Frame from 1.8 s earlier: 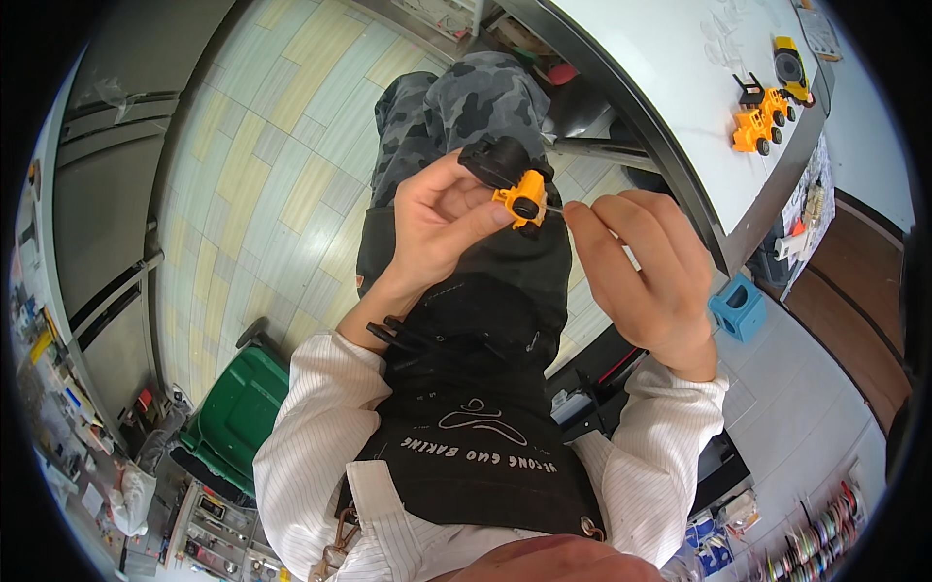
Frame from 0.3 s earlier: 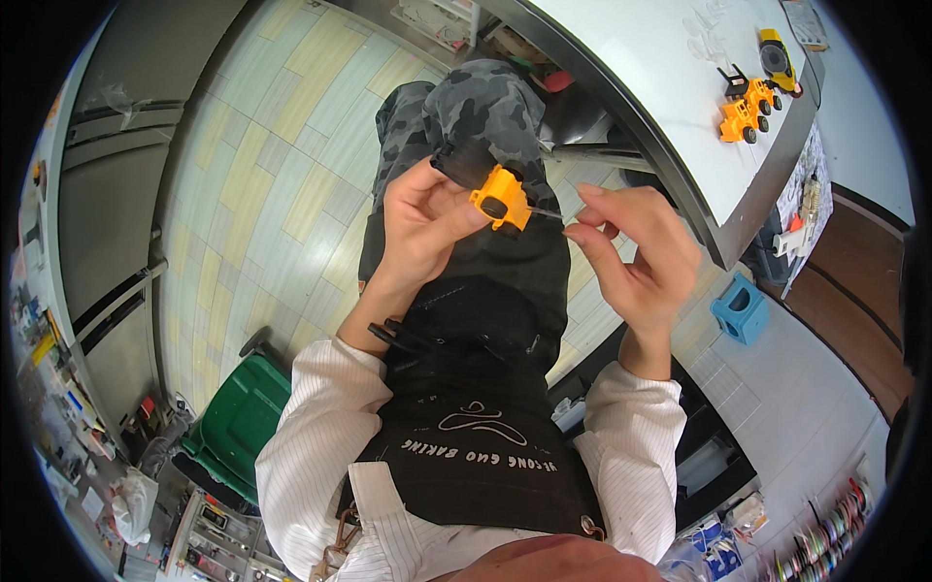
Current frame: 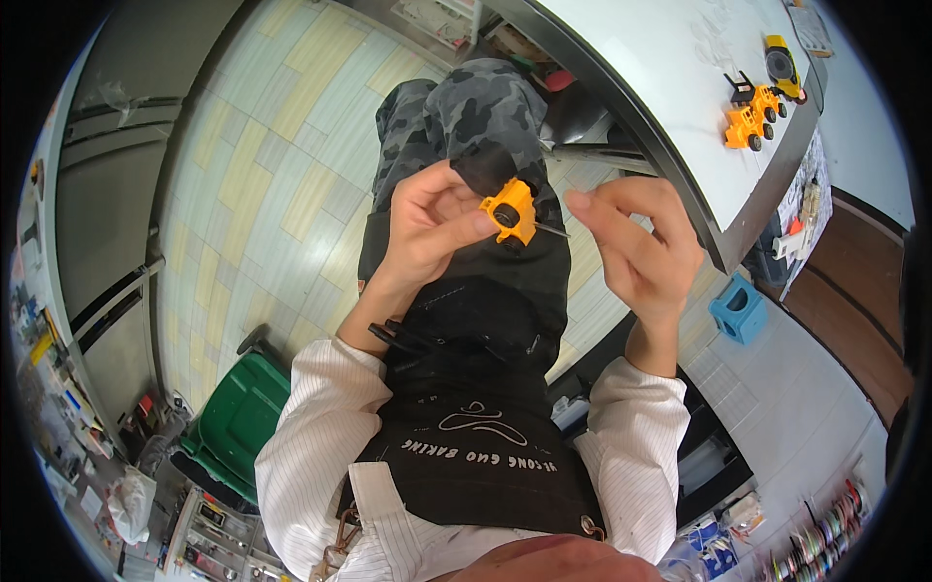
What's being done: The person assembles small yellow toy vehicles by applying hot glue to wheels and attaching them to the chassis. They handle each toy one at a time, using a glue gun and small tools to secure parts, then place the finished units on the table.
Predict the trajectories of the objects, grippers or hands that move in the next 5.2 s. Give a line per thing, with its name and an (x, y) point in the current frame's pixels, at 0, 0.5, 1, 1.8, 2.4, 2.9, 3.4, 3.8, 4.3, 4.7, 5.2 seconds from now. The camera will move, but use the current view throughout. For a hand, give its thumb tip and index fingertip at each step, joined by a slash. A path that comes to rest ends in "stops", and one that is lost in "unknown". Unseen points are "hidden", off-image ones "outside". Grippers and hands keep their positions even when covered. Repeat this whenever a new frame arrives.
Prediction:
yellow toy excavator: (505, 202) (506, 205) (490, 219) (513, 167) (686, 101) (710, 110) stops
yellow toy roller with black drum: hidden hidden hidden outside outside outside outside (438, 128) (456, 152) (480, 169) (520, 242)
clear plastic peg with round base: (550, 230) (549, 228) (534, 250) hidden hidden hidden hidden hidden hidden hidden hidden
clear plastic peg with round base: hidden hidden hidden hidden hidden hidden hidden hidden hidden (556, 185) (565, 206)
left hand: (487, 221)/(496, 168) (486, 218)/(504, 168) (466, 227)/(490, 177) (483, 171)/(491, 134) (667, 90)/(655, 55) outside outside (414, 146)/(432, 102) (431, 171)/(453, 125) (454, 187)/(475, 139) (506, 253)/(537, 174)
right hand: (592, 223)/(572, 195) (572, 219)/(575, 202) (590, 236)/(596, 235) (626, 281)/(639, 258) (597, 281)/(603, 254) (584, 279)/(588, 259) (762, 216)/(764, 192) (719, 19)/(719, 5) (784, 20)/(787, 17) (597, 193)/(614, 149) (555, 199)/(563, 166)

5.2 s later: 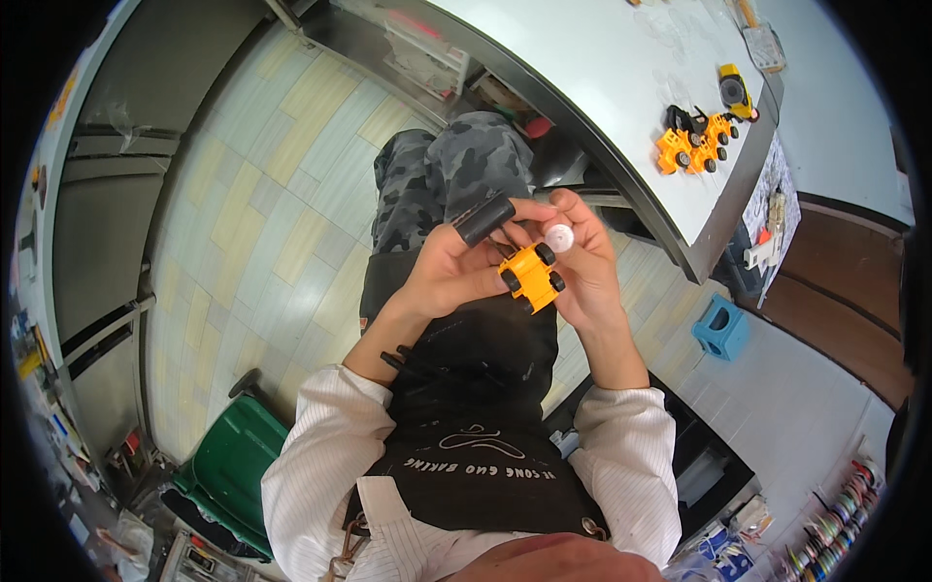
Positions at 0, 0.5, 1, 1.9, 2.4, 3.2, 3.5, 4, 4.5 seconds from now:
yellow toy roller with black drum: (524, 269) (519, 270) (466, 261) (455, 236) (450, 243) (463, 250) (463, 252) (461, 255) (457, 259)
white hot glue gun: (770, 233) (770, 233) (770, 233) (807, 312) (774, 318) (644, 291) (641, 291) stops
clear plastic peg with round base: (559, 237) hidden hidden hidden hidden (513, 243) (509, 246) (508, 249) (502, 251)
left hand: (514, 278)/(535, 213) (507, 281)/(515, 244) (439, 284)/(467, 232) (426, 263)/(459, 202) (413, 250)/(466, 233) (427, 239)/(488, 241) (428, 241)/(490, 243) (426, 243)/(476, 232) (417, 249)/(481, 240)
right hand: (550, 232)/(555, 205) (541, 271)/(547, 258) (759, 276)/(758, 268) (790, 306)/(794, 292) (746, 361)/(744, 335) (633, 357)/(651, 282) (634, 354)/(650, 276) (630, 354)/(644, 284) (632, 356)/(641, 286)

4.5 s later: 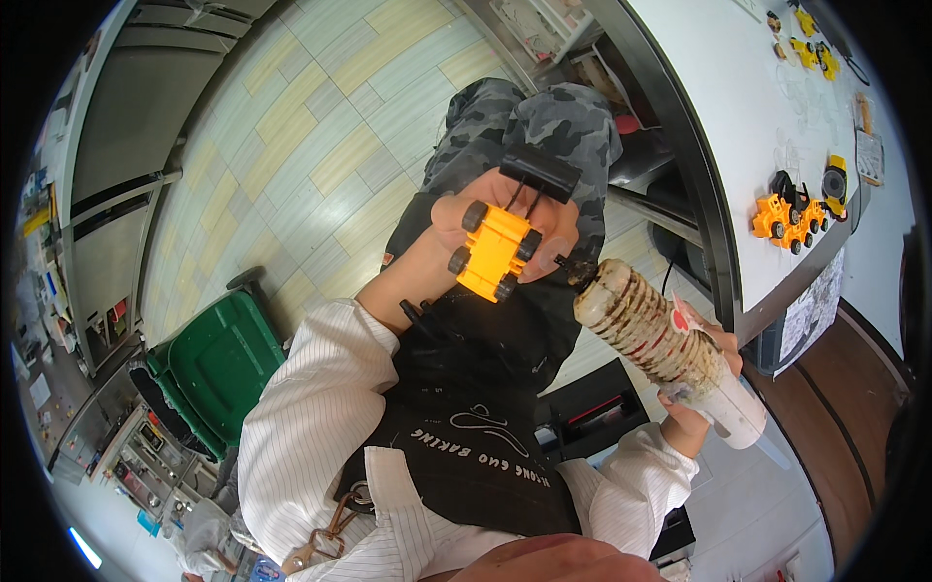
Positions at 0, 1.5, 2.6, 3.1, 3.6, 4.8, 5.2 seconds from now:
yellow toy roller with black drum: (497, 244) (509, 244) (566, 297) (565, 295) (562, 290) (516, 234) (539, 262)
white hot glue gun: (670, 351) (670, 399) (751, 434) (729, 410) (726, 410) (810, 438) (814, 337)
clear plastic peg with round base: (552, 255) hidden (615, 271) (610, 261) (605, 266) (548, 196) (574, 221)
left hand: (453, 217)/(533, 231) (477, 216)/(569, 183) (550, 277)/(569, 280) (530, 284)/(586, 263) (538, 266)/(560, 274) (499, 215)/(534, 211) (530, 238)/(555, 228)
right hand: (639, 414)/(679, 346) (680, 416)/(701, 367) (695, 427)/(709, 378) (680, 417)/(701, 364) (678, 418)/(697, 368) (786, 428)/(788, 410) (811, 333)/(808, 318)

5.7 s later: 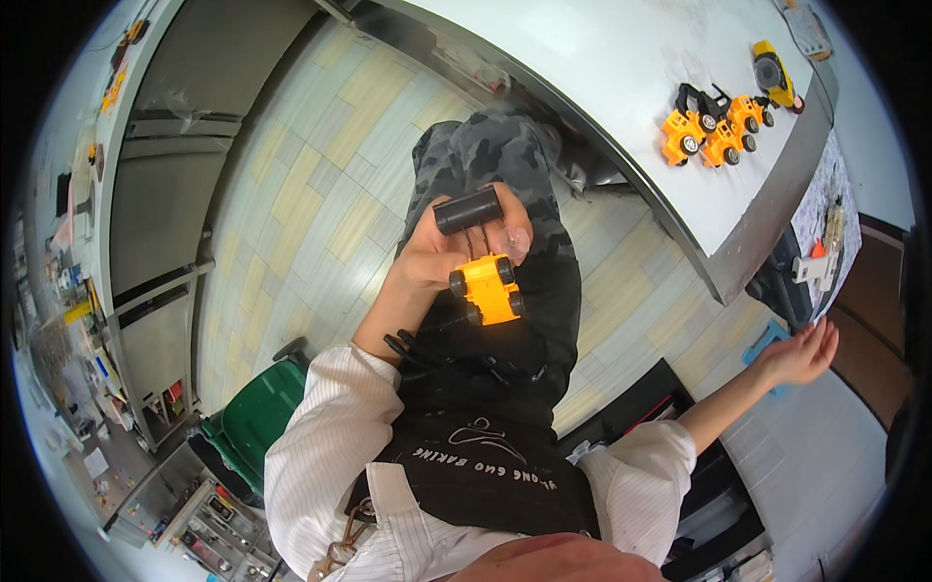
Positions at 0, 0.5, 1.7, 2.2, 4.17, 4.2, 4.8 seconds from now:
yellow toy roller with black drum: (485, 279) (474, 295) (512, 300) (480, 267) (495, 219) stops
clear plastic peg with round base: (517, 239) (507, 256) (539, 267) (634, 225) (581, 227) (575, 227) (522, 225)
left hand: (452, 264)/(495, 252) (445, 277)/(487, 268) (483, 301)/(519, 277) (447, 267)/(487, 244) (461, 219)/(490, 188) (462, 219)/(491, 189) (469, 217)/(489, 183)
right hand: (822, 322)/(831, 325) (567, 273)/(573, 256) (529, 259)/(540, 248) (640, 240)/(615, 232) (588, 235)/(603, 220) (585, 235)/(599, 221) (547, 231)/(554, 220)

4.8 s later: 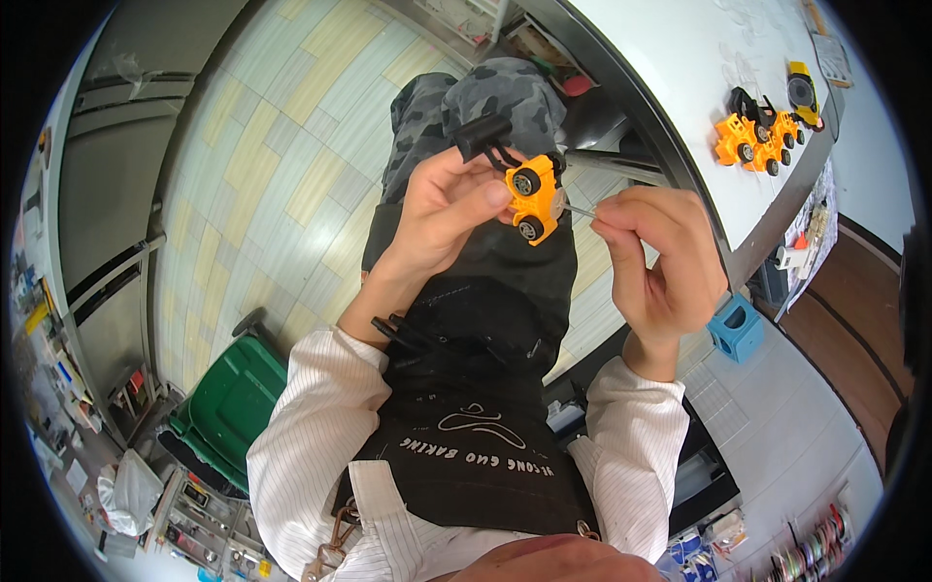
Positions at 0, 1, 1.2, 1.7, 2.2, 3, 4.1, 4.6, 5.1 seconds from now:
yellow toy roller with black drum: (529, 191) (529, 195) (529, 195) (530, 192) (527, 195) (525, 168) (406, 146) (414, 164) (471, 181)
clear plastic peg with round base: (574, 208) (567, 211) (567, 211) (579, 209) (577, 211) (553, 187) hidden hidden hidden
left hand: (498, 189)/(519, 151) (504, 200)/(518, 156) (504, 201)/(516, 155) (502, 198)/(516, 150) (498, 200)/(513, 154) (505, 187)/(510, 145) (380, 157)/(391, 111) (393, 176)/(423, 141) (456, 186)/(479, 159)
right hand: (598, 217)/(616, 209) (586, 219)/(595, 209) (585, 217)/(596, 209) (602, 214)/(620, 204) (617, 203)/(631, 198) (575, 259)/(587, 248) (681, 310)/(665, 300) (564, 254)/(565, 250) (509, 141)/(511, 148)

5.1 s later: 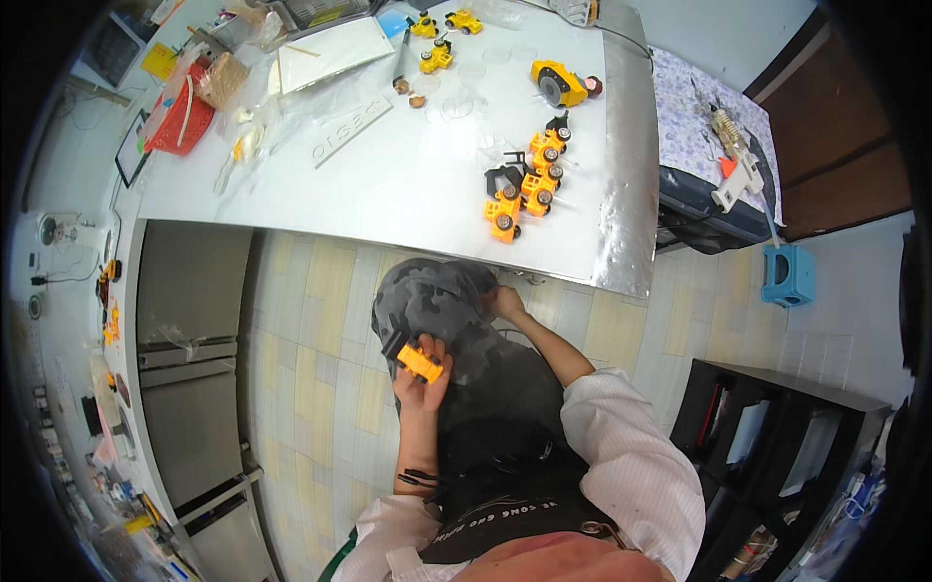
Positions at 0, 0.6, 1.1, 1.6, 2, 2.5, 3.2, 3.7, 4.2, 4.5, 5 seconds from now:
yellow toy roller with black drum: (417, 361) (419, 368) (426, 373) (428, 374) (427, 373) (431, 373) (433, 373) (438, 353) (454, 332) stops
left hand: (408, 369)/(415, 345) (411, 379)/(416, 358) (406, 375)/(422, 359) (405, 373)/(426, 363) (404, 369)/(426, 363) (408, 372)/(428, 361) (414, 372)/(429, 360) (425, 360)/(432, 331) (440, 337)/(444, 321) stops
right hand: (482, 298)/(488, 301) (488, 316)/(492, 316) (491, 317)/(493, 314) (494, 320)/(492, 320) (491, 317)/(498, 314) (492, 315)/(495, 314) (488, 313)/(496, 311) (533, 331)/(531, 328) (564, 400)/(547, 379) (589, 306)/(581, 281) (537, 231)/(520, 186)

